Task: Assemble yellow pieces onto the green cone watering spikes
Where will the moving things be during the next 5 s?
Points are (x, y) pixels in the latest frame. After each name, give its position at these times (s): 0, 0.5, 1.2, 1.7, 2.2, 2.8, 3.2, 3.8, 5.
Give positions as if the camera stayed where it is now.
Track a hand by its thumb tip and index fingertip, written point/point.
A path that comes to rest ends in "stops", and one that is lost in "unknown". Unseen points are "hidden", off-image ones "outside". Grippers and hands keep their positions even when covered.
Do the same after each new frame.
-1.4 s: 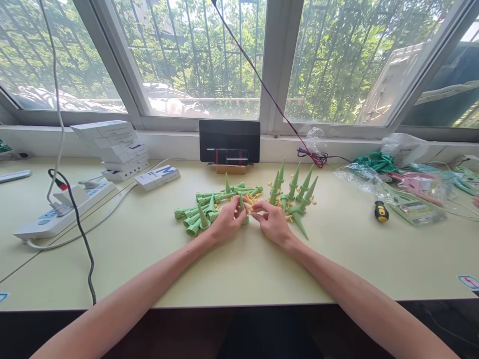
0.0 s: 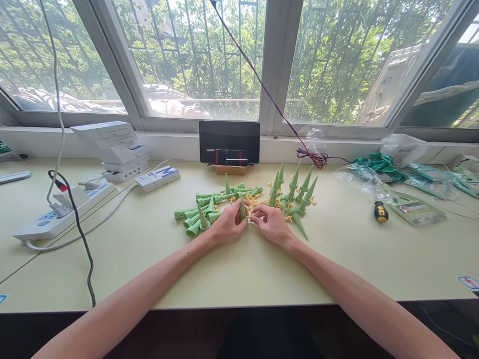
left hand: (247, 220)/(251, 210) (247, 218)/(251, 211) (249, 220)/(251, 204) (248, 216)/(250, 199) (250, 216)/(250, 197) (251, 218)/(254, 200) stops

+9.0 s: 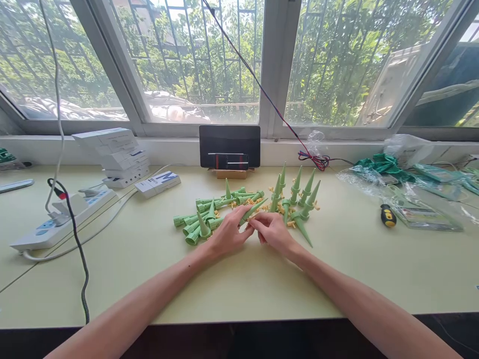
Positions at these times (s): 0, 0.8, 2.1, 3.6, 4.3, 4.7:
green cone watering spike: (251, 210) (250, 210) (250, 211) (250, 212) (244, 214) (241, 214)
right hand: (248, 219)/(249, 230) (248, 221)/(249, 232) (248, 219)/(248, 232) (251, 217)/(251, 229) (254, 218)/(251, 222) (252, 221)/(249, 219)

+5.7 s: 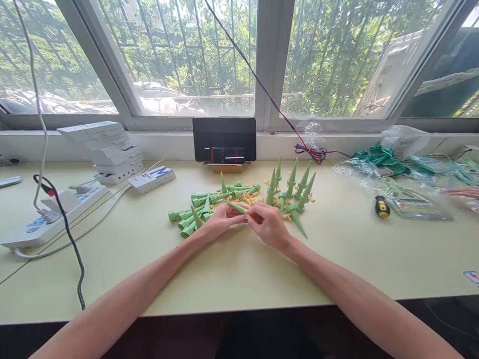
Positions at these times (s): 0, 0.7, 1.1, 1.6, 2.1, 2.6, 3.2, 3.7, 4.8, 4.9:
green cone watering spike: (238, 207) (239, 207) (244, 212) (240, 221) stops
small yellow valve piece: hidden hidden (249, 215) (247, 225) stops
left hand: (250, 217)/(257, 211) (251, 215)/(255, 211) (245, 204)/(243, 208) (239, 201)/(237, 199) (234, 203)/(235, 202) (235, 202)/(233, 209) (239, 205)/(243, 204) stops
right hand: (249, 216)/(248, 221) (249, 215)/(247, 218) (249, 211)/(249, 215) (247, 217)/(246, 226) (250, 216)/(249, 220) (252, 215)/(258, 224) (256, 210)/(250, 208) (254, 215)/(242, 204) (256, 215)/(246, 211) (256, 215)/(247, 211)

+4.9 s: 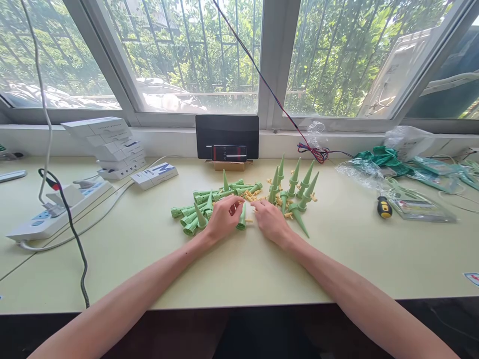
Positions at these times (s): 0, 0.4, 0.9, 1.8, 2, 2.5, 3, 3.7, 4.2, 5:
green cone watering spike: (242, 218) (242, 218) (242, 218) (242, 216) (243, 216) (246, 215) (244, 208) (236, 194) (237, 195) (240, 194)
left hand: (243, 205)/(246, 205) (244, 204)/(246, 206) (246, 204)/(247, 210) (248, 213)/(247, 212) (250, 215)/(248, 213) (250, 219)/(252, 212) (247, 211)/(247, 203) (239, 199)/(237, 191) (240, 200)/(238, 192) (242, 201)/(240, 193)
right hand: (258, 213)/(249, 209) (254, 209)/(247, 201) (250, 208)/(245, 199) (260, 199)/(255, 200) (259, 200)/(254, 201) (255, 202)/(253, 200) (256, 200)/(254, 202) (252, 204)/(250, 206) (253, 203)/(251, 206) (249, 207)/(249, 207)

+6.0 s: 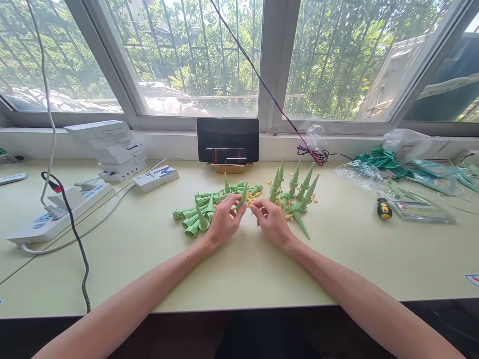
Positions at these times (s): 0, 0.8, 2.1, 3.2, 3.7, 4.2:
left hand: (247, 205)/(248, 203) (247, 206)/(246, 203) (247, 206)/(247, 205) (248, 208)/(248, 208) (252, 212)/(252, 209) (252, 213)/(253, 211)
right hand: (251, 206)/(252, 211) (249, 209)/(254, 223) (251, 208)/(252, 218) (250, 208)/(254, 218) (253, 205)/(257, 221) (253, 204)/(259, 222)

